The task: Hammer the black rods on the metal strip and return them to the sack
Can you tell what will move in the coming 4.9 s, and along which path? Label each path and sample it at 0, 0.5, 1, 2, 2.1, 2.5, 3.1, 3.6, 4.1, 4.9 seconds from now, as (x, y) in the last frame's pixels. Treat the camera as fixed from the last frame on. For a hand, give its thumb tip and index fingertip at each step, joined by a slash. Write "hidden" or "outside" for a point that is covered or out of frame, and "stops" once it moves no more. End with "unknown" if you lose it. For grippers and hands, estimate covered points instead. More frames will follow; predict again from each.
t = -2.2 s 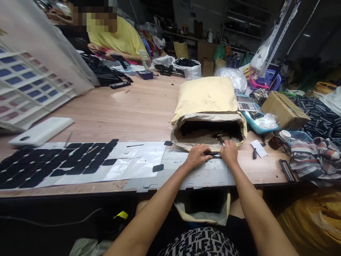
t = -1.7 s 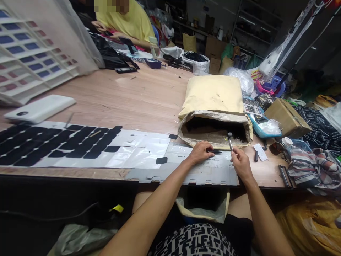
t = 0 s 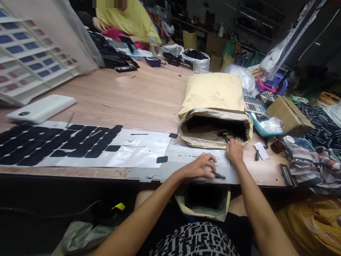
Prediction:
small metal hammer: (228, 142) (227, 142) (227, 143) (230, 143) (232, 142) (226, 160) (222, 159) (225, 143) stops
left hand: (214, 178)/(214, 175) (214, 193)/(213, 187) (210, 121)/(205, 121) (212, 156)/(213, 153) (212, 155)/(212, 153) (212, 155)/(213, 152) (212, 155)/(213, 152) (213, 156)/(212, 155) (204, 197)/(207, 193) (202, 122)/(196, 121)
right hand: (229, 145)/(230, 142) (229, 146)/(229, 143) (229, 147)/(228, 145) (231, 145)/(229, 141) (233, 146)/(230, 142) (227, 165)/(225, 156) (224, 164)/(222, 155) (227, 147)/(226, 142) stops

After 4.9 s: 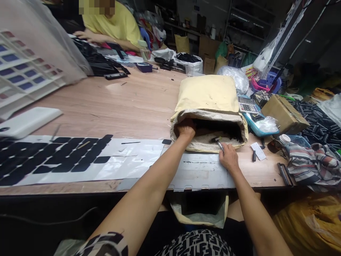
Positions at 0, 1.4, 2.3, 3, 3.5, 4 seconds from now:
small metal hammer: (221, 147) (223, 161) (217, 158) (223, 145) stops
black rod: hidden (210, 153) (209, 152) (209, 154) (199, 143) (199, 146)
left hand: (197, 125)/(191, 124) (209, 155)/(210, 154) (209, 155)/(209, 154) (209, 153)/(209, 153) (195, 138)/(200, 147) (194, 141)/(198, 154)
right hand: (222, 151)/(221, 144) (226, 166)/(223, 158) (219, 163)/(217, 155) (225, 149)/(223, 143) stops

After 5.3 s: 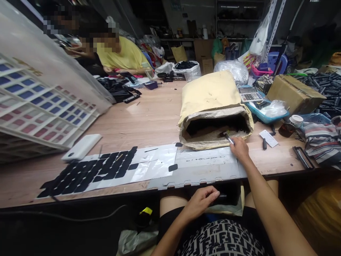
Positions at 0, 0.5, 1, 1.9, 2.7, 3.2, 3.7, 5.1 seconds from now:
small metal hammer: (231, 142) (231, 141) (231, 143) (235, 150) (225, 154) (234, 138) stops
black rod: hidden hidden hidden (218, 149) (218, 148) (214, 143) (206, 140) (203, 140)
left hand: (219, 192)/(216, 199) (209, 143)/(209, 142) (194, 135)/(192, 130) (219, 152)/(218, 149) (218, 152)/(217, 146) (212, 141)/(215, 145) (199, 135)/(204, 140) (201, 138)/(205, 140)
right hand: (232, 143)/(231, 139) (232, 143)/(231, 139) (232, 144)/(230, 140) (236, 154)/(234, 147) (227, 159)/(224, 150) (237, 142)/(235, 137) (238, 141)/(237, 137) (239, 142)/(238, 138)

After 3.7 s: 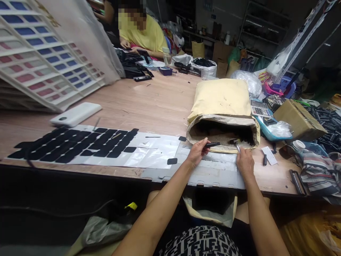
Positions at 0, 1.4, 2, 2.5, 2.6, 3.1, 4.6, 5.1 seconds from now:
small metal hammer: (238, 149) (239, 149) (239, 149) (239, 149) (238, 149) (238, 150) (245, 155) (231, 165)
black rod: (213, 144) (210, 144) (206, 149) (216, 186) (216, 204) hidden hidden hidden
left hand: (208, 138)/(209, 143) (209, 142)/(211, 144) (206, 139)/(208, 150) (213, 178)/(213, 179) (213, 201)/(214, 197) (221, 170)/(219, 170) (219, 157)/(220, 156) (218, 157)/(221, 155)
right hand: (240, 153)/(240, 149) (241, 153)/(240, 149) (241, 153)/(240, 149) (241, 154)/(240, 149) (241, 154)/(240, 150) (240, 154)/(240, 150) (246, 163)/(243, 162) (236, 175)/(233, 164)

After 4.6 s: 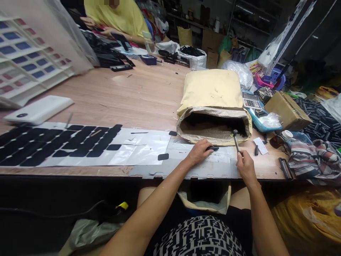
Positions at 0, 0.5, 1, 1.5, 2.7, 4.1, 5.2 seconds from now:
small metal hammer: (237, 146) (224, 156) (219, 158) (231, 142) (230, 142) (229, 154) (230, 140)
left hand: (212, 150)/(212, 148) (211, 150)/(214, 148) (212, 151)/(212, 151) (213, 149)/(213, 150) (195, 127)/(194, 126) (214, 151)/(213, 148) (215, 149)/(214, 148)
right hand: (238, 154)/(236, 153) (229, 165)/(225, 155) (225, 165)/(221, 157) (235, 147)/(234, 144) (234, 149)/(233, 147) (232, 162)/(229, 154) (234, 146)/(233, 142)

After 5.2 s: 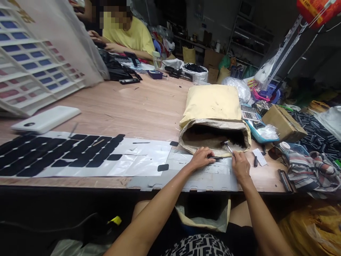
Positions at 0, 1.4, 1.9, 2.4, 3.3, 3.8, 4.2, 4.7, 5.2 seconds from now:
left hand: (215, 160)/(213, 158) (209, 144)/(206, 139) unknown

